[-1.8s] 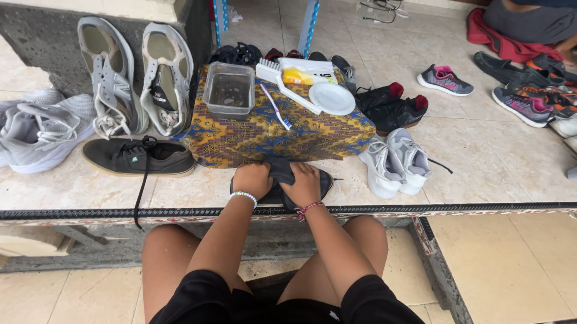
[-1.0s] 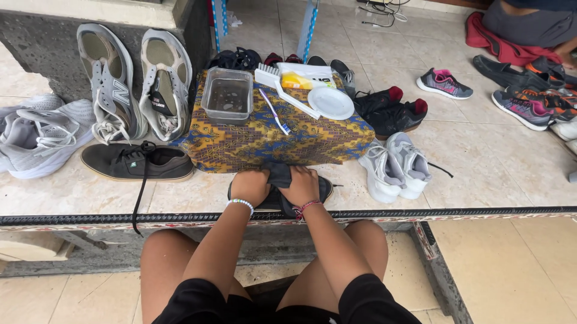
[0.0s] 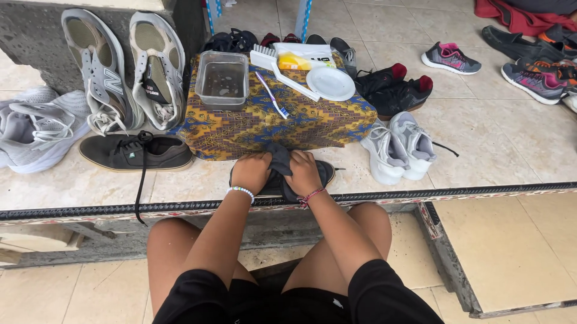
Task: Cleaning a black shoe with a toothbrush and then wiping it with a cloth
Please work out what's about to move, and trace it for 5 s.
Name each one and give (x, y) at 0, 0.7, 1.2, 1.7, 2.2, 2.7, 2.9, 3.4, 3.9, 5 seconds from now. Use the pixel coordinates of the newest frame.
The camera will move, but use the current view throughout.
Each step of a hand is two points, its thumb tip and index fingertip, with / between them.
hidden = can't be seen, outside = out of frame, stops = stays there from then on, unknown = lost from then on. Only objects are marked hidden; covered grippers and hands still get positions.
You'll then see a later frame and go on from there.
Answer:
dark grey and olive green cloth: (279, 161) (274, 166) (276, 164) (284, 182) (279, 176) (286, 179) (286, 178) (284, 177) (283, 175) (271, 178)
left hand: (267, 170)/(267, 158) (250, 164)/(248, 143) (249, 182)/(254, 178) (270, 176)/(270, 157) (284, 179)/(264, 157) (285, 179)/(263, 158) (286, 178)/(263, 158) (287, 179)/(264, 158) (286, 179)/(266, 162) (246, 163)/(240, 169)
right hand: (283, 166)/(285, 162) (293, 167)/(308, 139) (303, 173)/(298, 169) (303, 162)/(298, 155) (287, 167)/(295, 155) (307, 165)/(317, 156) (316, 160)/(315, 157) (304, 161)/(301, 156) (297, 165)/(306, 159) (286, 166)/(287, 153)

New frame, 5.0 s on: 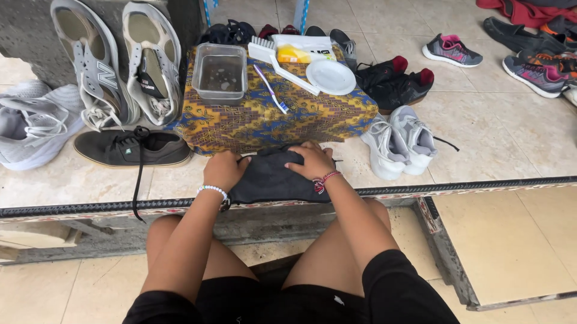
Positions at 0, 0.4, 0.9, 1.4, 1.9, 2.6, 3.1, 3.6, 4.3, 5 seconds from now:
black shoe with green sole: hidden (288, 144) (285, 157) hidden hidden hidden hidden hidden (300, 149) hidden
dark grey and olive green cloth: (273, 176) (284, 148) (281, 160) (289, 150) (286, 156) (291, 165) (295, 169) (296, 147) (300, 165) (305, 153)
left hand: (248, 161)/(242, 167) (251, 144)/(253, 133) (251, 174)/(238, 163) (244, 135)/(243, 141) (237, 138)/(246, 113) (262, 148)/(258, 135) (260, 155)/(259, 151) (249, 118)/(249, 114) (282, 160)/(275, 136) (263, 136)/(257, 135)
right hand: (288, 164)/(289, 151) (306, 150)/(307, 142) (309, 158)/(320, 148) (337, 122)/(336, 120) (328, 122)/(333, 110) (316, 143)/(322, 140) (323, 147)/(323, 145) (323, 130)/(325, 105) (321, 156)/(335, 138) (356, 138)/(358, 131)

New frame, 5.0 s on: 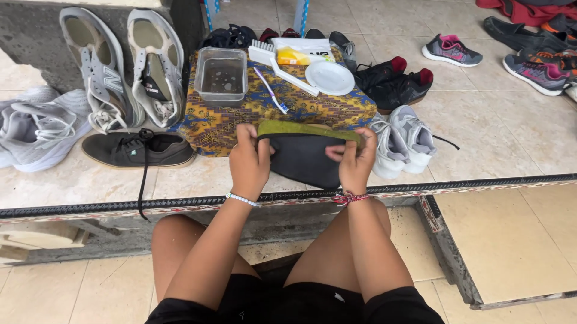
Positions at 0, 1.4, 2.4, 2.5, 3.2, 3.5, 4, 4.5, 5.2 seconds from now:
black shoe with green sole: hidden hidden (285, 162) (285, 164) (286, 170) (284, 166) (295, 169) (298, 169) (284, 163)
dark grey and olive green cloth: (304, 155) (294, 165) (298, 175) (297, 175) (293, 174) (290, 172) (288, 178) (285, 175) (289, 150)
left hand: (262, 138)/(257, 138) (259, 153)/(257, 154) (277, 153)/(280, 145) (284, 156)/(281, 147) (272, 148)/(267, 147) (237, 147)/(232, 151) (251, 162)/(247, 145) (273, 183)/(254, 159) (274, 182)/(254, 156)
right hand: (354, 139)/(356, 132) (321, 142)/(320, 146) (318, 146)/(314, 143) (306, 149)/(309, 155) (313, 143)/(316, 140) (324, 138)/(327, 136) (271, 149)/(275, 141) (275, 159)/(290, 150) (293, 114)/(287, 104)

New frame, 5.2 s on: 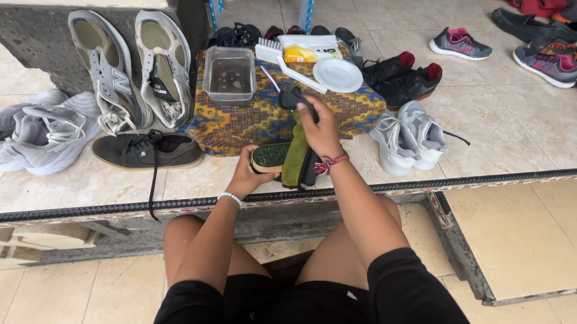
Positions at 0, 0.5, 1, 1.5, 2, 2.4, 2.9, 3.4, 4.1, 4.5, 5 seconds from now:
black shoe with green sole: (293, 157) (309, 157) (307, 159) (303, 161) (303, 162) (303, 161) (307, 161) (302, 161) stops
dark grey and olive green cloth: (298, 144) (294, 185) (298, 186) (319, 183) (287, 122) (285, 160) (276, 163) (325, 144) (318, 144) (317, 143) (261, 165)
left hand: (283, 176)/(262, 150) (291, 177)/(274, 151) (290, 178)/(272, 151) (288, 181)/(268, 153) (288, 181)/(269, 152) (291, 185)/(272, 155) (292, 183)/(272, 158) (286, 184)/(268, 155) (284, 183)/(268, 155) (282, 180)/(266, 152) (279, 179)/(268, 159)
right hand: (302, 107)/(296, 97) (284, 169)/(270, 164) (278, 165)/(266, 157) (331, 150)/(318, 140) (290, 95)/(276, 77) (289, 168)/(294, 160) (276, 171)/(274, 156) (321, 147)/(327, 144) (314, 146)/(319, 140) (311, 147)/(323, 136) (257, 171)/(257, 161)

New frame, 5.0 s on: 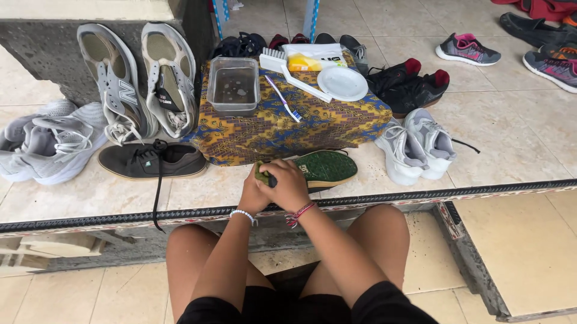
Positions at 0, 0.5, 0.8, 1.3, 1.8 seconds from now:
dark grey and olive green cloth: (265, 176) (280, 166) (277, 171) (260, 178) (336, 153)
right hand: (260, 182)/(261, 172) (275, 167)/(280, 163) (276, 175)/(280, 168) (259, 186)/(257, 172) (333, 155)/(341, 146)

